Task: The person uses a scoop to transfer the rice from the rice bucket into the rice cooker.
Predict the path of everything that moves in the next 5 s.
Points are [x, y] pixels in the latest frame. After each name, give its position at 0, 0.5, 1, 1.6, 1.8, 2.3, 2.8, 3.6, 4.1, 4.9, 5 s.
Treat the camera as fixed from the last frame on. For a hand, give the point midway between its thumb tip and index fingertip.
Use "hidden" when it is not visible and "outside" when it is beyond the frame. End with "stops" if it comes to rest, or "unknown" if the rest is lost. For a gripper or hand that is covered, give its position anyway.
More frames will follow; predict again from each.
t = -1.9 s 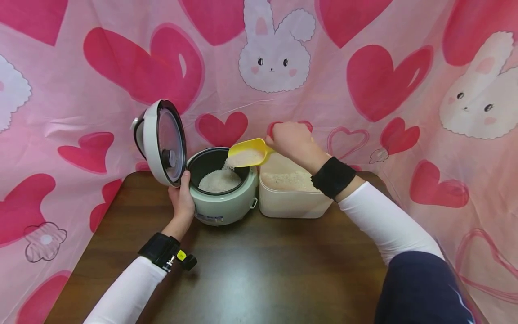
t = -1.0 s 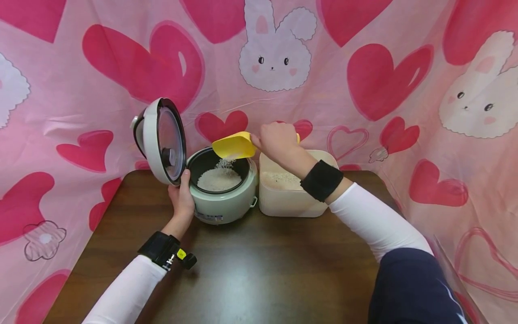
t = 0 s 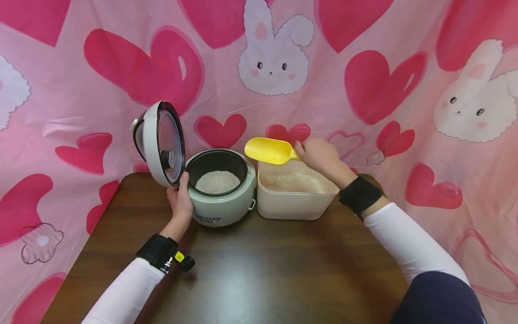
yellow plastic scoop: [274, 151] [299, 161] [311, 174] [317, 175] [315, 176] [306, 179] [300, 181] [290, 180] [289, 176] [292, 165] [292, 164]
right hand: [302, 152] [328, 160] [334, 168] [335, 172] [331, 174] [321, 177] [314, 176] [304, 179] [309, 176] [319, 173] [319, 173]

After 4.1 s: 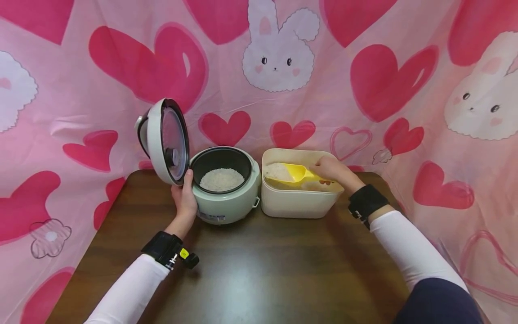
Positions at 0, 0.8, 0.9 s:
yellow plastic scoop: [293, 174] [297, 163] [297, 162]
right hand: [314, 174] [324, 171] [324, 171]

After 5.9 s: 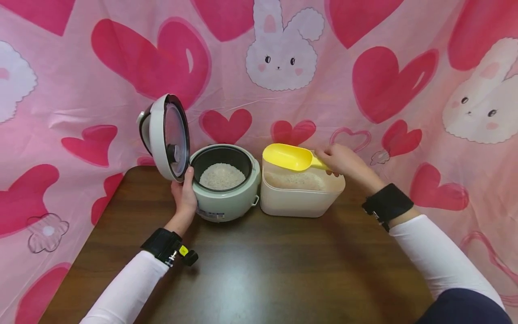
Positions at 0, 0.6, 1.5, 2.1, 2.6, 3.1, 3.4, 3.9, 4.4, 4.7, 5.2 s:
yellow plastic scoop: [293, 158] [312, 166] [320, 174] [315, 178] [304, 178] [295, 178] [291, 177] [291, 175] [293, 171] [296, 167] [295, 164]
right hand: [320, 160] [338, 162] [335, 167] [329, 171] [319, 173] [310, 176] [308, 175] [310, 174] [318, 174] stops

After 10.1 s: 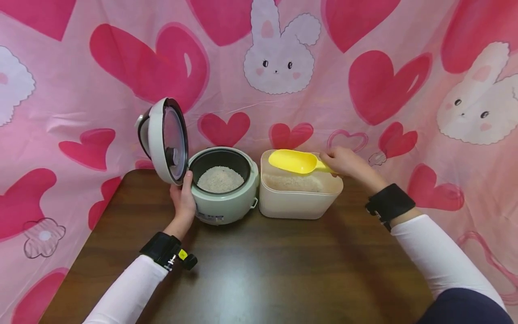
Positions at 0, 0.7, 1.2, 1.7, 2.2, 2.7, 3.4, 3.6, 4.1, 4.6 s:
yellow plastic scoop: [298, 162] [317, 177] [319, 173] [316, 177] [314, 179] [305, 180] [291, 180] [288, 181] [290, 179] [294, 172]
right hand: [325, 164] [333, 170] [333, 167] [330, 170] [328, 172] [321, 175] [306, 177] [306, 178] [312, 177] [319, 175]

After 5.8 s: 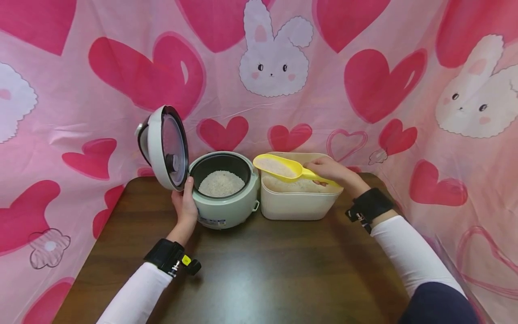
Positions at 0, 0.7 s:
yellow plastic scoop: [284, 168] [265, 164]
right hand: [308, 173] [291, 162]

